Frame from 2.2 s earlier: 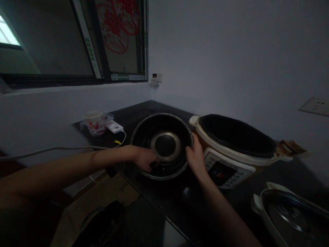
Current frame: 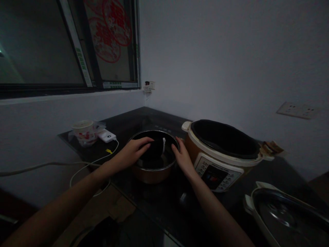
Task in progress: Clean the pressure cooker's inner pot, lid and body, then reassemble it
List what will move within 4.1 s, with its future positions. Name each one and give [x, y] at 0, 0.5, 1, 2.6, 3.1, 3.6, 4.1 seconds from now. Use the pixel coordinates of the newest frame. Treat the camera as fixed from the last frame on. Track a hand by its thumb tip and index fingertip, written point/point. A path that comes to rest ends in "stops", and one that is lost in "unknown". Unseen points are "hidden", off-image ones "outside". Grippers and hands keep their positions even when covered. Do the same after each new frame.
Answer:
gold inner pot: [153, 158] [151, 154] [153, 156] [147, 165] [149, 176] [145, 176] [148, 181]
black and white cleaning cloth: [154, 149] [187, 158] [188, 171] [202, 166] [178, 152] [168, 148] [159, 137]
left hand: [150, 146]/[154, 143] [174, 154]/[176, 149] [168, 172]/[162, 170] [119, 149]/[128, 147] [118, 157]/[128, 157] [111, 164]/[120, 163] [113, 168]/[125, 165]
right hand: [172, 145]/[174, 137] [187, 163]/[188, 154] [189, 174]/[186, 164] [198, 169]/[197, 160] [179, 158]/[172, 139] [176, 154]/[160, 137] [165, 143]/[153, 133]

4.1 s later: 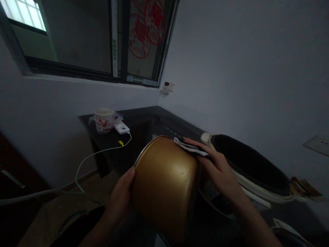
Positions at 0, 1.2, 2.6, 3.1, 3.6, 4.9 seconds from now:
gold inner pot: [166, 188] [171, 178] [171, 184] [171, 179] [172, 178] [170, 186]
black and white cleaning cloth: [190, 147] [168, 184] [165, 180] [164, 183] [162, 184] [174, 139]
left hand: [137, 166]/[143, 164] [141, 171]/[147, 167] [144, 164]/[151, 161] [142, 162]/[146, 162] [143, 162]/[148, 163] [143, 166]/[152, 164]
right hand: [196, 155]/[184, 141] [168, 218]/[145, 194] [169, 204]/[149, 178] [159, 211]/[142, 187] [156, 212]/[142, 194] [175, 141]/[167, 140]

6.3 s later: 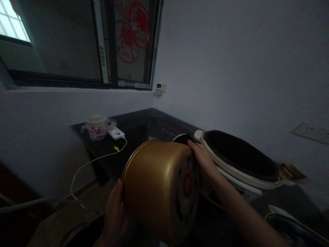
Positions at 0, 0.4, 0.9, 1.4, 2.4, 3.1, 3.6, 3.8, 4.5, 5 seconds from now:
gold inner pot: [161, 189] [158, 186] [165, 188] [166, 189] [167, 188] [165, 192] [170, 191] [171, 192] [168, 201] [171, 201]
black and white cleaning cloth: [183, 140] [179, 138] [153, 170] [153, 163] [149, 167] [185, 144] [170, 146] [169, 147] [180, 152] [181, 182]
left hand: [124, 179]/[132, 177] [122, 180]/[127, 178] [135, 181]/[141, 176] [132, 183]/[140, 178] [134, 186]/[139, 184] [128, 194]/[135, 190] [137, 191]/[141, 185] [142, 177]/[146, 169] [155, 176]/[155, 181] [148, 181]/[149, 173]
right hand: [187, 140]/[181, 144] [182, 137]/[174, 137] [144, 194]/[132, 176] [157, 175]/[143, 163] [150, 178]/[142, 162] [186, 145]/[179, 145] [158, 160]/[151, 150] [156, 161]/[150, 148] [183, 156]/[178, 142] [164, 206]/[163, 175]

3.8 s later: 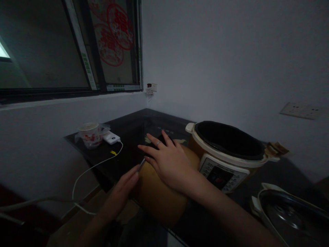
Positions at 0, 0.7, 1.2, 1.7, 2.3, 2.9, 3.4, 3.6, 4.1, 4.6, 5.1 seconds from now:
gold inner pot: [164, 184] [160, 192] [162, 191] [164, 187] [160, 187] [161, 181] [154, 185] [156, 186] [153, 185] [157, 179] [154, 184]
black and white cleaning cloth: [157, 143] [169, 146] [168, 173] [163, 173] [186, 150] [151, 178] [176, 148] [185, 156] [170, 148] [148, 172] [180, 148]
left hand: [136, 175]/[140, 168] [144, 171]/[148, 176] [139, 176]/[142, 170] [138, 164]/[138, 173] [128, 166]/[129, 177] [129, 170]/[131, 179] [116, 175]/[120, 183] [117, 173]/[119, 183] [118, 174]/[119, 183] [118, 174]/[124, 175] [114, 174]/[121, 178]
right hand: [145, 157]/[139, 147] [172, 149]/[167, 136] [154, 196]/[151, 168] [141, 188]/[140, 161] [186, 150]/[178, 145] [128, 195]/[129, 167] [175, 150]/[169, 144] [182, 157]/[179, 161] [169, 154]/[165, 142] [126, 187]/[127, 162] [179, 151]/[175, 150]

